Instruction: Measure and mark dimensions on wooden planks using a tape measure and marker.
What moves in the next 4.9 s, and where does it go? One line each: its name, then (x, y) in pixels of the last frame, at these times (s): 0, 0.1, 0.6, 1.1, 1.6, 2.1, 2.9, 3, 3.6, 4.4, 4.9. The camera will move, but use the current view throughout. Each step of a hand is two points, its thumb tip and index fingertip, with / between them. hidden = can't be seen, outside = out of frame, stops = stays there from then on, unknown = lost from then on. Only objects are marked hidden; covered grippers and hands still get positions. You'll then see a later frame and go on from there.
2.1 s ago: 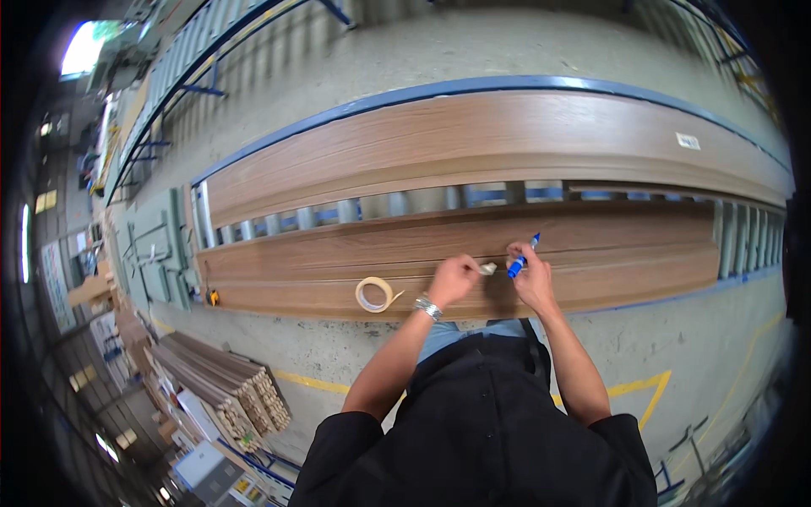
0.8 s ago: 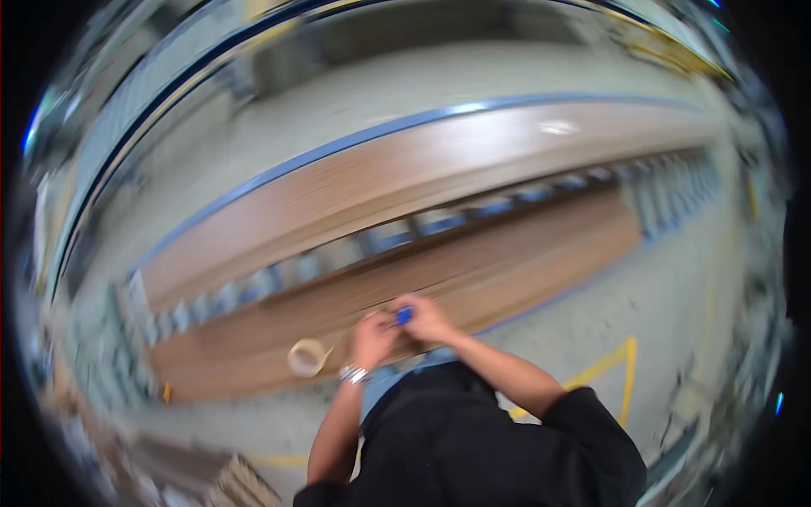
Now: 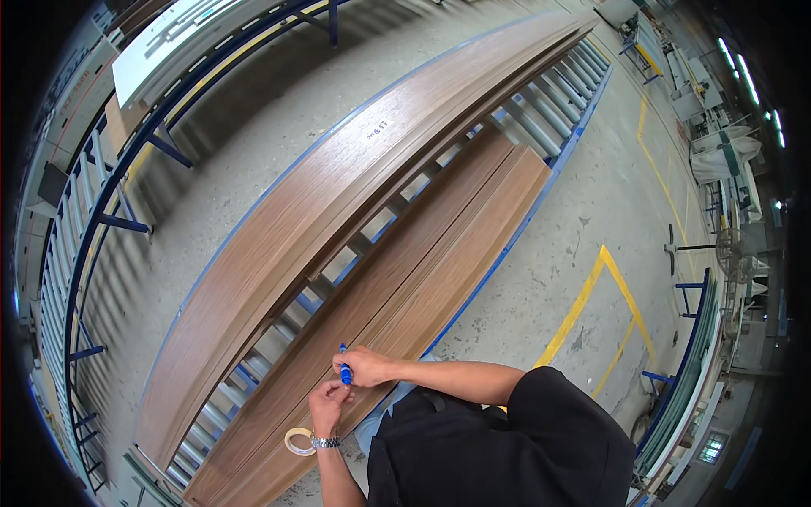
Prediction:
blue marker pen: (345, 369) (345, 370) (360, 366) (361, 347) (352, 373) (344, 376) (308, 396) (307, 396) (312, 397) (325, 401) (345, 382)
roll of masking tape: (300, 441) (300, 441) (300, 441) (300, 441) (300, 441) (300, 441) (300, 441) (300, 441) (300, 441) (297, 435) (325, 426)
crumpled scrap of tape: hidden hidden hidden (355, 411) (348, 454) hidden hidden hidden hidden hidden hidden
left hand: (347, 386)/(346, 384) (345, 385)/(346, 383) (356, 376)/(355, 372) (355, 413)/(356, 415) (356, 456)/(356, 454) (337, 456)/(331, 456) (332, 492)/(327, 491) (329, 490)/(323, 490) (338, 486)/(336, 485) (317, 427)/(305, 423) (341, 412)/(332, 415)
right hand: (348, 380)/(343, 370) (347, 380)/(343, 371) (360, 381)/(353, 369) (363, 357)/(351, 351) (353, 378)/(338, 372) (350, 382)/(331, 378) (314, 403)/(299, 397) (314, 403)/(299, 397) (319, 404)/(305, 399) (330, 405)/(320, 400) (351, 391)/(345, 386)

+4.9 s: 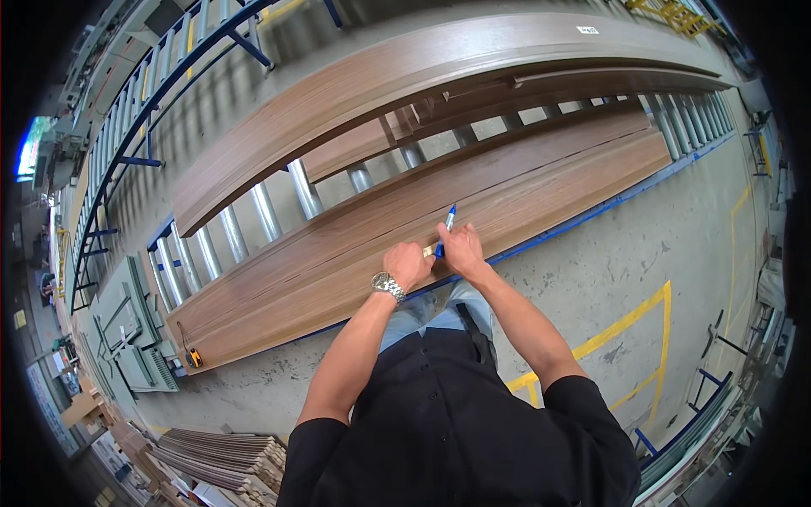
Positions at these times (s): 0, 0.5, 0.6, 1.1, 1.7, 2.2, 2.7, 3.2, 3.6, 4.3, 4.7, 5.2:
blue marker pen: (446, 232) (460, 232) (442, 230) (460, 222) (492, 236) (488, 238) (465, 249) (463, 249) (469, 249) (466, 249) (468, 249) (480, 246)
roll of masking tape: (413, 257) (418, 252) (405, 252) (396, 277) (342, 285) stops
masking tape label: (430, 251) (435, 242) (420, 242) (431, 242) (444, 243) stops
left hand: (431, 256)/(416, 258) (435, 253)/(418, 256) (423, 254)/(409, 259) (430, 268)/(428, 268) (369, 284)/(366, 282) (366, 281)/(351, 275) stops
right hand: (445, 246)/(445, 235) (437, 245)/(456, 220) (426, 245)/(440, 220) (442, 236)/(455, 210) (470, 240)/(493, 221) (478, 232)/(476, 226) (447, 244)/(452, 241) (447, 244)/(452, 242) (449, 244)/(454, 243) (450, 244)/(455, 242) (452, 244)/(456, 241) (462, 240)/(468, 236)

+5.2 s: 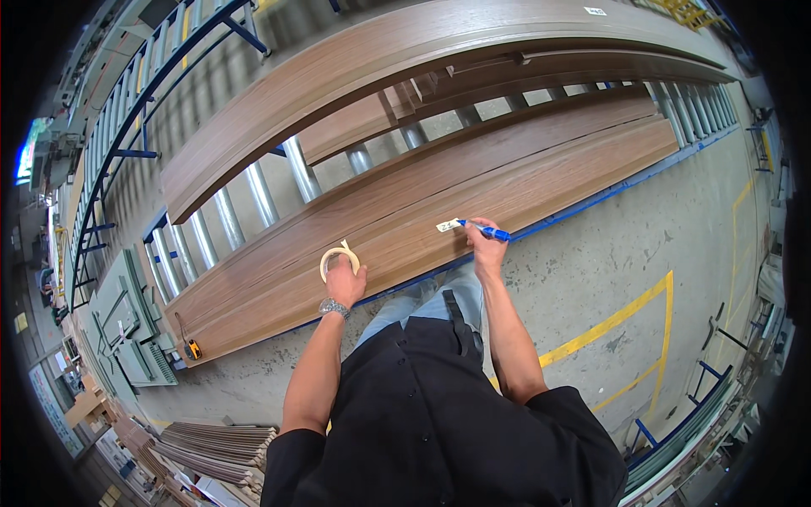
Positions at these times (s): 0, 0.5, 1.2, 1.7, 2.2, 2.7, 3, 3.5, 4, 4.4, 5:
blue marker pen: (485, 229) (490, 227) (469, 176) (461, 154) (477, 155) (467, 164) (467, 155) (452, 165) (452, 158) (463, 149) (466, 147)
roll of masking tape: (340, 265) (361, 254) (426, 198) (415, 188) (424, 186) (429, 189) (426, 187) (428, 186) (422, 206) (351, 279) (354, 276)
left hand: (363, 266)/(347, 259) (381, 265)/(370, 265) (443, 221)/(435, 218) (436, 175)/(417, 188) (440, 177)/(429, 189) (448, 179)/(434, 192) (443, 178)/(431, 191) (439, 171)/(433, 189) (445, 199)/(435, 210) (373, 270)/(360, 274) (377, 264)/(361, 269)
right hand: (466, 223)/(472, 218) (475, 218)/(476, 210) (455, 192)/(458, 172) (454, 163)/(453, 147) (459, 166)/(472, 147) (455, 177)/(466, 148) (450, 171)/(462, 148) (440, 178)/(451, 150) (434, 178)/(446, 153) (441, 170)/(456, 143) (442, 171)/(461, 138)

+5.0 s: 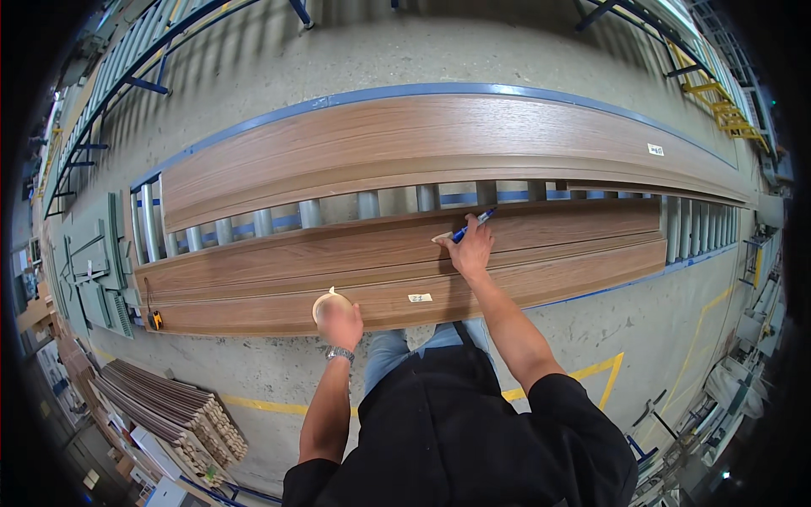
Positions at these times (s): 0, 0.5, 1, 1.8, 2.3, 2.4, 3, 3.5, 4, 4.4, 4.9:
blue marker pen: (473, 226) (472, 240) (468, 241) (467, 242) (471, 241) (473, 242) (472, 242) (494, 247) (523, 316) (514, 329) (470, 286)
roll of masking tape: (332, 311) (331, 313) (330, 311) (330, 312) (329, 312) (331, 313) (330, 312) (330, 310) (338, 302) (332, 303) (315, 343)
left hand: (356, 306)/(340, 305) (354, 308)/(339, 308) (354, 307)/(339, 307) (354, 307)/(336, 305) (353, 306)/(336, 305) (354, 306)/(337, 306) (353, 307)/(336, 306) (353, 303)/(336, 304) (363, 300)/(348, 299) (353, 302)/(344, 302) (321, 338)/(324, 335)
right hand: (442, 241)/(471, 216) (463, 248)/(464, 231) (453, 239)/(458, 234) (454, 237)/(456, 235) (456, 238)/(459, 236) (458, 238)/(460, 237) (457, 239)/(460, 237) (479, 245)/(483, 236) (512, 305)/(516, 298) (503, 321)/(514, 317) (468, 320)/(461, 282)

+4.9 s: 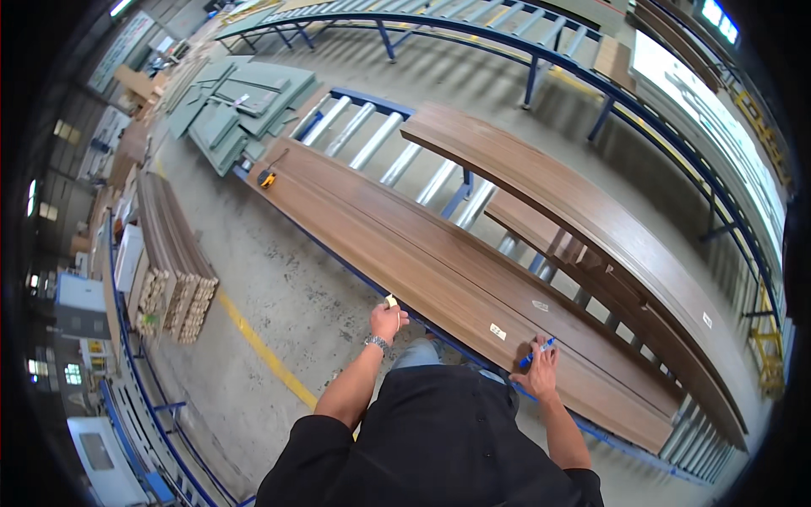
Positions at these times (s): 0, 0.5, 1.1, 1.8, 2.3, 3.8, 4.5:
blue marker pen: (536, 352) (536, 356) (551, 337) (560, 327) (592, 357) (321, 211) (308, 134)
roll of masking tape: (390, 304) (410, 311) (431, 319) hidden hidden hidden hidden
long brown wooden plank: (446, 302) (447, 303) (446, 280) (473, 253) (473, 255) (380, 209) (380, 209)
left hand: (400, 304)/(401, 305) (423, 306)/(424, 315) (413, 285)/(426, 296) (443, 270)/(443, 287) (422, 330)/(418, 343) (297, 360)/(302, 363) (248, 299)/(249, 293)
right hand: (513, 379)/(533, 344) (522, 383)/(534, 343) (534, 375)/(544, 333) (546, 347)/(556, 313) (576, 357)/(602, 344) (317, 219)/(318, 206) (308, 145)/(307, 131)

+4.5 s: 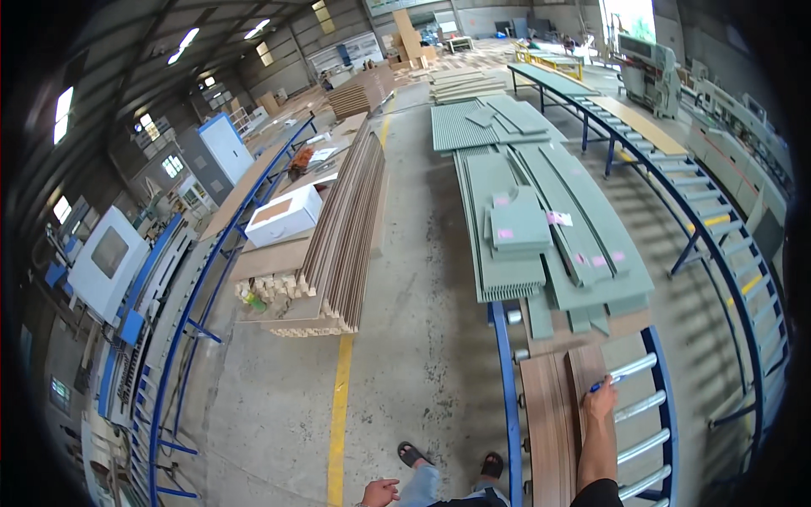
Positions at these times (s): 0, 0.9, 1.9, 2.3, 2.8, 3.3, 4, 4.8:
blue marker pen: (606, 383) (341, 353) (298, 292) (226, 297) (193, 319) (197, 282) (247, 201) (262, 169)
yellow and black tape measure: hidden (342, 366) (304, 305) (227, 303) (178, 312) (185, 289) (208, 239) (254, 185)
left hand: (394, 487)/(400, 480) (338, 358)/(349, 361) (287, 271)/(287, 263) (224, 300)/(231, 300) (183, 320)/(186, 321) (190, 290)/(192, 291) (217, 241)/(216, 245) (257, 180)/(259, 183)
right hand: (594, 395)/(608, 377) (333, 374)/(334, 351) (284, 299)/(301, 294) (216, 303)/(229, 294) (188, 322)/(192, 318) (193, 287)/(197, 282) (247, 197)/(248, 199) (260, 170)/(261, 170)

